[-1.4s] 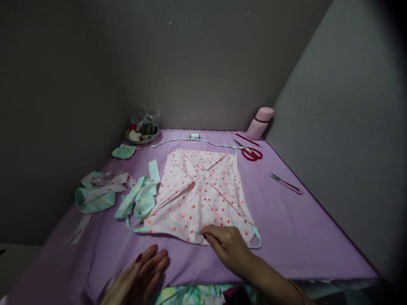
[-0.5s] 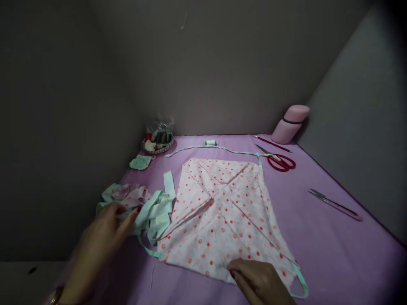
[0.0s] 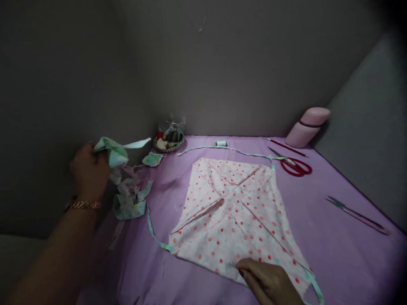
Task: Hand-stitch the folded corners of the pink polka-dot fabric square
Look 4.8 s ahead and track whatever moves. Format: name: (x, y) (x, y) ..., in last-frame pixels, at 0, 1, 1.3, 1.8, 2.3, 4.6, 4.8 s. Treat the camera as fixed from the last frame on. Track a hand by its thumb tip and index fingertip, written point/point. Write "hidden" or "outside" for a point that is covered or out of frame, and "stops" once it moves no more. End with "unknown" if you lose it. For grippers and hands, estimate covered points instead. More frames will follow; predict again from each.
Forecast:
bunch of mint green fabric strips: (116, 152) (128, 197) stops
sewing needle with white thread: (235, 266) (234, 264) (233, 266) (232, 264) hidden (240, 257) (240, 259)
left hand: (109, 152)/(108, 147) (188, 200)/(183, 202) (188, 198)/(184, 204) (208, 193)/(200, 177) (206, 177)/(197, 166) unknown

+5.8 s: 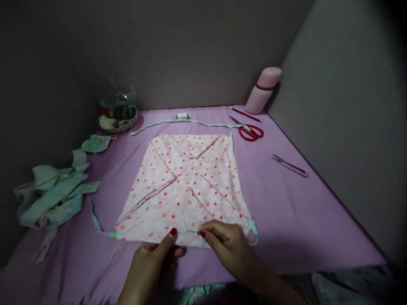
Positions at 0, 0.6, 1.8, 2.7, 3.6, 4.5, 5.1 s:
pink polka-dot fabric square: (188, 186) (180, 189) stops
sewing needle with white thread: (193, 231) (196, 224) (189, 234) (186, 236) stops
left hand: (179, 229)/(177, 247) (181, 231)/(177, 238) (179, 228)/(177, 239) (179, 230)/(171, 253) (179, 231)/(170, 251) (174, 229)/(171, 250) (172, 225)/(167, 253)
right hand: (203, 232)/(199, 239) (201, 228)/(201, 236) (201, 240)/(192, 248) (198, 236)/(187, 239) (193, 236)/(188, 241) stops

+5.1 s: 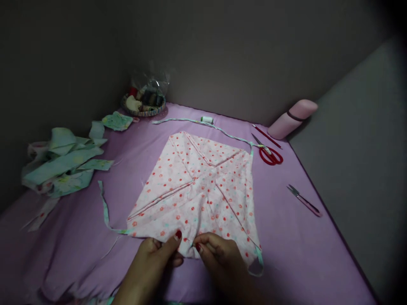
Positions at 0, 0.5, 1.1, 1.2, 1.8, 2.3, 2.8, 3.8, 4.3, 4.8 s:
left hand: (186, 231)/(173, 259) (187, 233)/(173, 261) (183, 233)/(168, 267) (184, 234)/(170, 266) (184, 234)/(173, 263) (179, 233)/(159, 259) (185, 236)/(174, 258) (181, 238)/(180, 251) (178, 232)/(174, 255) (181, 235)/(182, 247)
right hand: (200, 245)/(192, 250) (199, 245)/(191, 250) (198, 244)/(193, 251) (197, 244)/(193, 251) (195, 243)/(189, 250) (194, 243)/(191, 251) (193, 243)/(190, 250) (193, 245)/(189, 253) (194, 244)/(190, 252) (193, 240)/(191, 248)

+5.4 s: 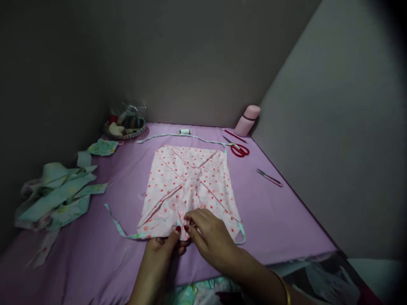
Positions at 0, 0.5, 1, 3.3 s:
sewing needle with white thread: (186, 225) (189, 227) (189, 228) (195, 205)
left hand: (184, 225)/(187, 236) (182, 227)/(182, 228) (183, 227)/(184, 232) unknown
right hand: (188, 227)/(183, 224) (195, 232)/(191, 236) (192, 230)/(190, 237) (201, 205)/(195, 206)

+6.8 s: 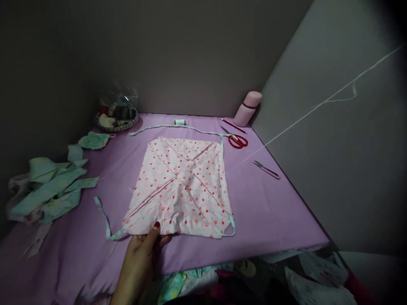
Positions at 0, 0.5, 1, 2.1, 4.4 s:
pink polka-dot fabric square: (182, 186) (181, 186) (179, 186) (181, 187) (187, 179)
sewing needle with white thread: hidden hidden (180, 158) (189, 159) (189, 159)
left hand: (161, 223)/(157, 214) (161, 223)/(162, 217) (165, 220)/(161, 215) (165, 223)/(164, 221) (166, 134)/(163, 142)

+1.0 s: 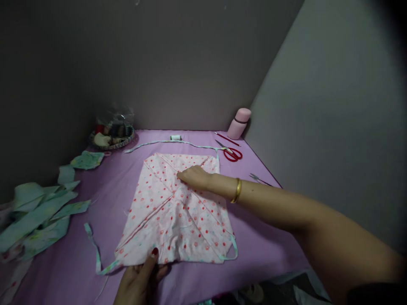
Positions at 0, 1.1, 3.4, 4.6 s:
pink polka-dot fabric square: (177, 206) (180, 207) (185, 196) (171, 202)
sewing needle with white thread: (177, 177) (187, 179) stops
left hand: (164, 247)/(159, 240) (163, 250)/(163, 247) (163, 151)/(160, 158) unknown
right hand: (186, 180)/(183, 181) (227, 234)/(229, 223) (218, 170)/(219, 174) (229, 213)/(230, 221)

